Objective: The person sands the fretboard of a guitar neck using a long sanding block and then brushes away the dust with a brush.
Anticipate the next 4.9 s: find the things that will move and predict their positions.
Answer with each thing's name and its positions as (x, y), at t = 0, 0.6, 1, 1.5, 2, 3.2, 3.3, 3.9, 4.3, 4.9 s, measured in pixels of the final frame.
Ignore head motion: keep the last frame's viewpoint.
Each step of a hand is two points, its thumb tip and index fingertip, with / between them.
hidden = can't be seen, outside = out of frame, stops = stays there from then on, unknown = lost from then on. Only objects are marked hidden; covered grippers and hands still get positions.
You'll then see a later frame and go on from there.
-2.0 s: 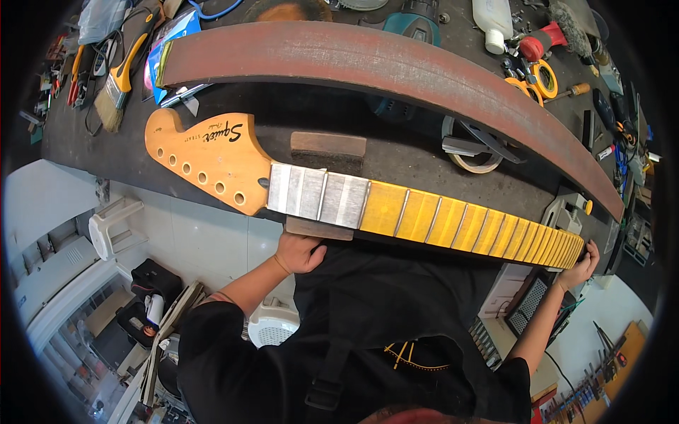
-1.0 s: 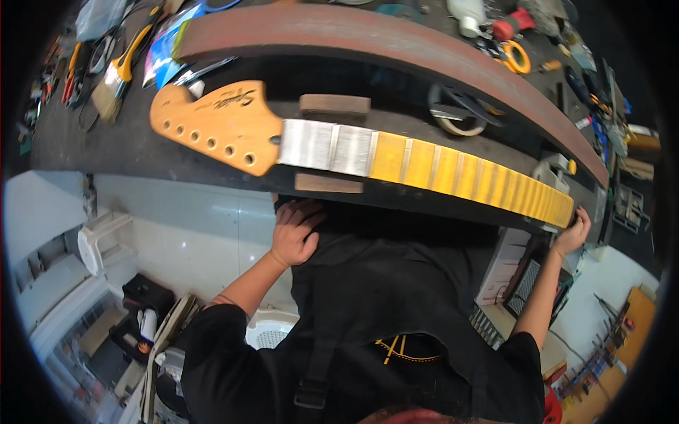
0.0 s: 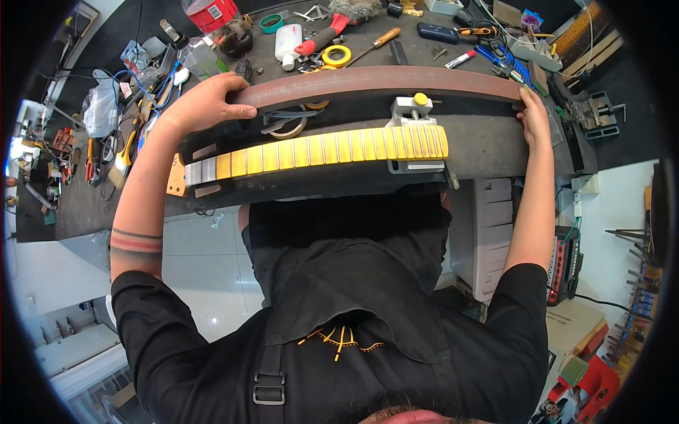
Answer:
long reddish-brown sanding block: (350, 81) (348, 95) (344, 114) (346, 122) (326, 132) (358, 126) (321, 145) (347, 138) (328, 174) (368, 166)
left hand: (249, 114)/(247, 87) (239, 133)/(225, 104) (240, 153)/(223, 120) (248, 161)/(230, 130) (189, 140)/(184, 151) (244, 119)/(237, 130) (175, 146)/(175, 154) (210, 131)/(202, 142) (171, 158)/(170, 175) (224, 146)/(220, 162)
right hand: (521, 87)/(519, 84) (554, 99)/(541, 87) (541, 113)/(532, 97) (539, 111)/(529, 107) (508, 110)/(500, 101) (540, 122)/(536, 114) (507, 118)/(501, 109) (533, 124)/(527, 114) (515, 141)/(512, 130) (551, 146)/(547, 138)

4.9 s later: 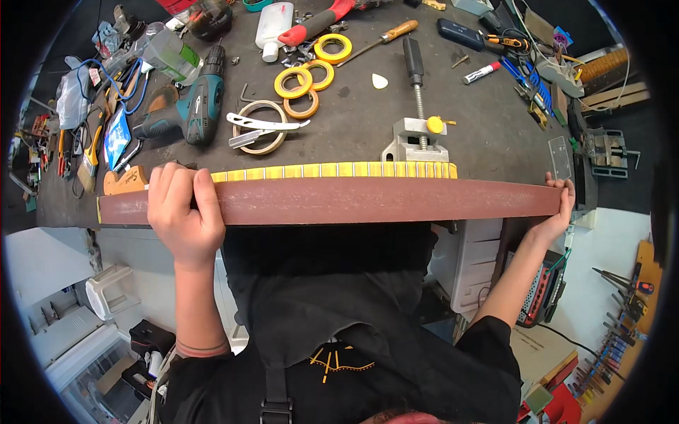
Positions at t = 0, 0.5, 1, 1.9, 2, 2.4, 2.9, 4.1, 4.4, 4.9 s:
long reddish-brown sanding block: (355, 199) (351, 180) (350, 157) (358, 154) (315, 174) (339, 195) (315, 211) (302, 142) (234, 150) (217, 157)
left hand: (181, 171)/(178, 189) (174, 155)/(167, 178) (155, 146)/(149, 166) (147, 145)/(141, 162) (120, 164)/(117, 180) (127, 173)/(126, 191) (117, 187)/(118, 200) (116, 166)/(125, 151) (88, 183)/(93, 170) (87, 184)/(91, 173)
right hand: (562, 190)/(559, 180) (557, 178)/(553, 168) (545, 158)/(539, 149) (542, 156)/(536, 147) (519, 157)/(512, 149) (532, 184)/(519, 172) (523, 191)/(511, 182) (576, 161)/(570, 148) (558, 162)/(551, 149) (556, 160)/(550, 145)

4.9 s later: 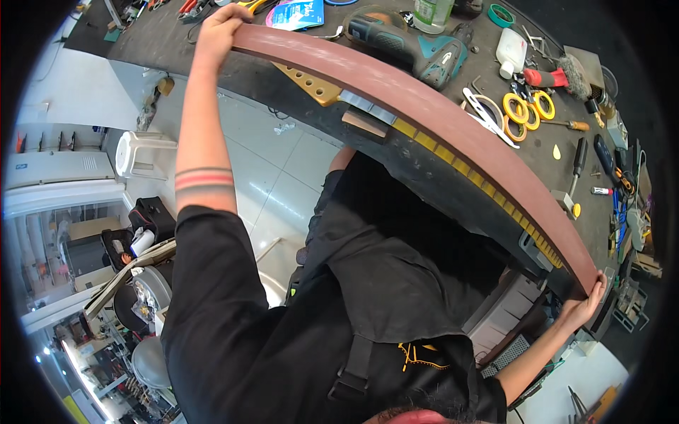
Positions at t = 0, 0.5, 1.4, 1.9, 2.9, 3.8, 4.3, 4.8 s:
long reddish-brown sanding block: (430, 110) (437, 117) (437, 120) (476, 131) (491, 186) (508, 178) (523, 187) (519, 168)
left hand: (253, 24)/(266, 18) (249, 22)/(261, 18) (247, 24)/(262, 17) (281, 20)/(299, 13) (322, 52)/(337, 50) (334, 39)/(354, 35) (347, 41)/(372, 37) (332, 30)/(357, 28)
right hand: (603, 292)/(605, 279) (601, 290)/(603, 278) (603, 287)/(604, 272) (608, 296)/(610, 283) (601, 328)/(603, 316) (605, 322)/(607, 311) (607, 321)/(608, 311) (608, 312)/(609, 302)

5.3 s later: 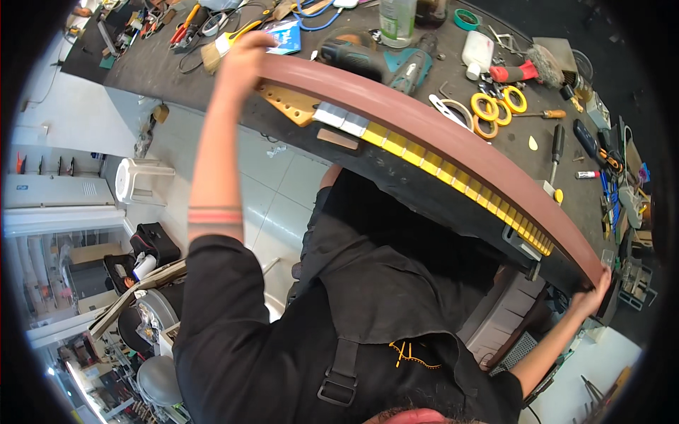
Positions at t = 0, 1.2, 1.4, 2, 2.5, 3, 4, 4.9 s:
long reddish-brown sanding block: (451, 138) (503, 171) (419, 132) (471, 157) (495, 178) (500, 173) (457, 135) (450, 154)
left hand: (256, 54)/(272, 48) (308, 63)/(331, 56) (230, 61)/(246, 53) (276, 62)/(293, 56) (296, 72)/(316, 69) (314, 65)/(332, 61) (254, 54)/(268, 48) (237, 65)/(248, 60)
right hand: (606, 270)/(605, 260) (615, 290)/(615, 280) (601, 269)/(600, 258) (609, 288)/(608, 277) (611, 299)/(611, 289) (614, 290)/(614, 281) (608, 267)/(607, 257) (606, 271)/(605, 261)

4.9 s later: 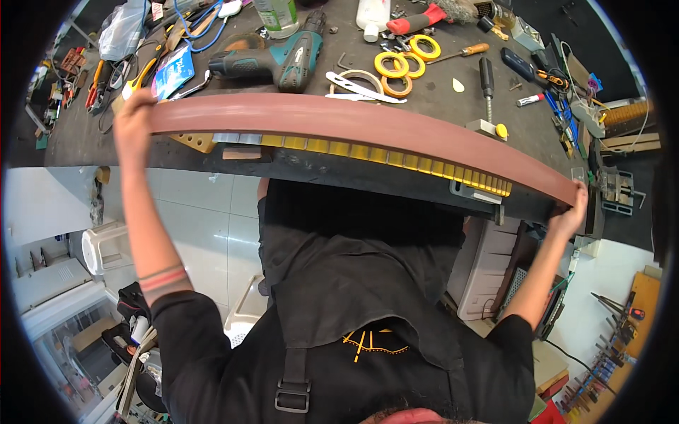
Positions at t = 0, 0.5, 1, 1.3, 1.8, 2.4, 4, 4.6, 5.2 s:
long reddish-brown sanding block: (366, 125) (346, 157) (353, 167) (411, 141) (417, 127) (380, 136) (393, 111) (336, 139) (416, 162)
left hand: (142, 109)/(150, 101) (120, 124)/(123, 115) (110, 133)/(114, 124) (154, 103)/(162, 92) (136, 100)/(143, 90) (131, 102)/(135, 90) (182, 82)/(198, 70) (133, 113)/(140, 99) (177, 105)/(189, 95)
right hand: (582, 191)/(578, 182) (572, 204)/(568, 194) (567, 203)/(561, 191) (586, 201)/(582, 193) (578, 186)/(574, 178) (575, 193)/(570, 184) (591, 197)/(587, 188) (578, 209)/(573, 197) (592, 223)/(589, 212)

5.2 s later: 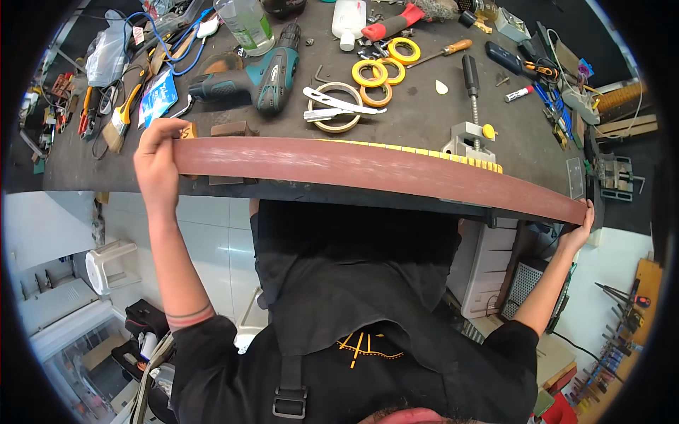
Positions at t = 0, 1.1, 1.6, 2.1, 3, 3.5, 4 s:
long reddish-brown sanding block: (398, 172) (322, 144) (314, 136) (334, 121) (376, 137) (412, 120) (564, 299)
left hand: (157, 136)/(167, 126) (105, 142)/(108, 129) (115, 131)/(120, 118) (140, 111)/(144, 95) (167, 116)/(176, 100) (173, 93)/(185, 80) (394, 231)/(400, 221)
right hand: (589, 209)/(585, 199) (563, 175)/(557, 164) (567, 179)/(561, 168) (582, 188)/(577, 176) (592, 204)/(589, 193) (592, 183)/(589, 175) unknown

